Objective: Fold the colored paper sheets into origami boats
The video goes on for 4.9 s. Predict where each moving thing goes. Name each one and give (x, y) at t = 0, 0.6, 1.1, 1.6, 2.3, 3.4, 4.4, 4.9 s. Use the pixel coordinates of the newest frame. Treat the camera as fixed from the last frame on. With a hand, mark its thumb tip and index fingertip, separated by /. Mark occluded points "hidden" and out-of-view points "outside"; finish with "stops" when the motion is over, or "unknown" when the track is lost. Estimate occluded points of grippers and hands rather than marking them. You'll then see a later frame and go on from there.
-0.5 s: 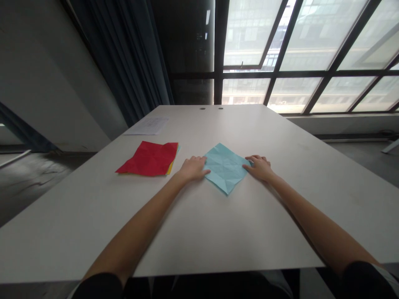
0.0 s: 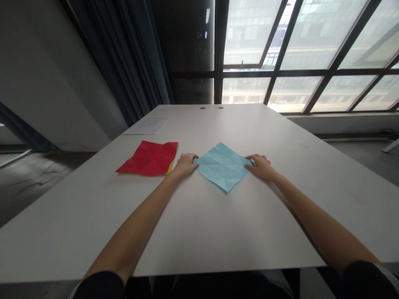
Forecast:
light blue paper sheet: (223, 167) (223, 171) (223, 173) (227, 178) (227, 177) (229, 175) (228, 174) (224, 168)
left hand: (199, 164)/(198, 159) (194, 162)/(198, 162) (200, 165)/(201, 165) (224, 174)/(221, 169) (222, 189)/(214, 165) (228, 180)/(224, 169) (225, 191)/(221, 171) (219, 182)/(216, 171)
right hand: (246, 165)/(246, 159) (251, 162)/(248, 162) (247, 164)/(245, 165) (230, 174)/(225, 167) (236, 179)/(234, 162) (239, 176)/(241, 157) (238, 169)/(236, 155) (240, 166)/(235, 157)

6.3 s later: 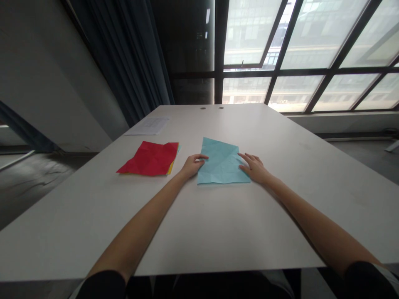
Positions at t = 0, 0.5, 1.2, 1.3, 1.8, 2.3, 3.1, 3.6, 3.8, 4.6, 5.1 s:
light blue paper sheet: (221, 162) (224, 162) (224, 166) (224, 167) (224, 168) (223, 172) stops
left hand: (206, 162)/(208, 159) (208, 162)/(210, 158) (212, 166)/(212, 159) (212, 166)/(212, 160) (211, 168)/(211, 165) (216, 174)/(217, 167) (217, 172)/(217, 172) (217, 169)/(218, 168) (217, 170)/(218, 170) (219, 167)/(220, 165) (218, 167)/(221, 166)
right hand: (240, 166)/(238, 155) (241, 160)/(239, 155) (239, 164)/(236, 159) (238, 164)/(236, 160) (236, 168)/(236, 167) (235, 174)/(230, 169) (233, 172)/(231, 172) (233, 169)/(231, 170) (233, 170)/(230, 171) (231, 169)/(229, 168) (244, 153)/(236, 157)

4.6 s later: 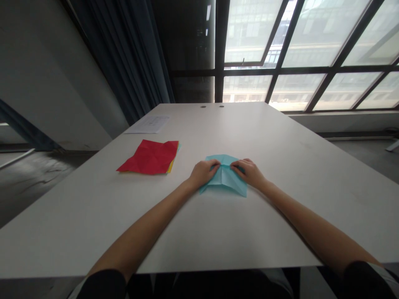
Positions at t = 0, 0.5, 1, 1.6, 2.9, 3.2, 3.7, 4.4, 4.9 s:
light blue paper sheet: (224, 172) (226, 171) (226, 171) (223, 167) (223, 155) (222, 155) (226, 158) (225, 166) (231, 171)
left hand: (219, 166)/(221, 165) (218, 167)/(221, 165) (218, 167)/(221, 164) (216, 163)/(220, 162) (213, 153)/(205, 148) (213, 156)/(211, 148) (211, 156)/(211, 150) (219, 159)/(218, 157) (221, 161)/(225, 159)
right hand: (232, 168)/(230, 168) (245, 153)/(237, 157) (237, 166)/(236, 160) (237, 168)/(233, 165) (238, 167)/(234, 151) (242, 161)/(237, 152) (245, 158)/(242, 151) (238, 160)/(236, 157) (237, 163)/(234, 160)

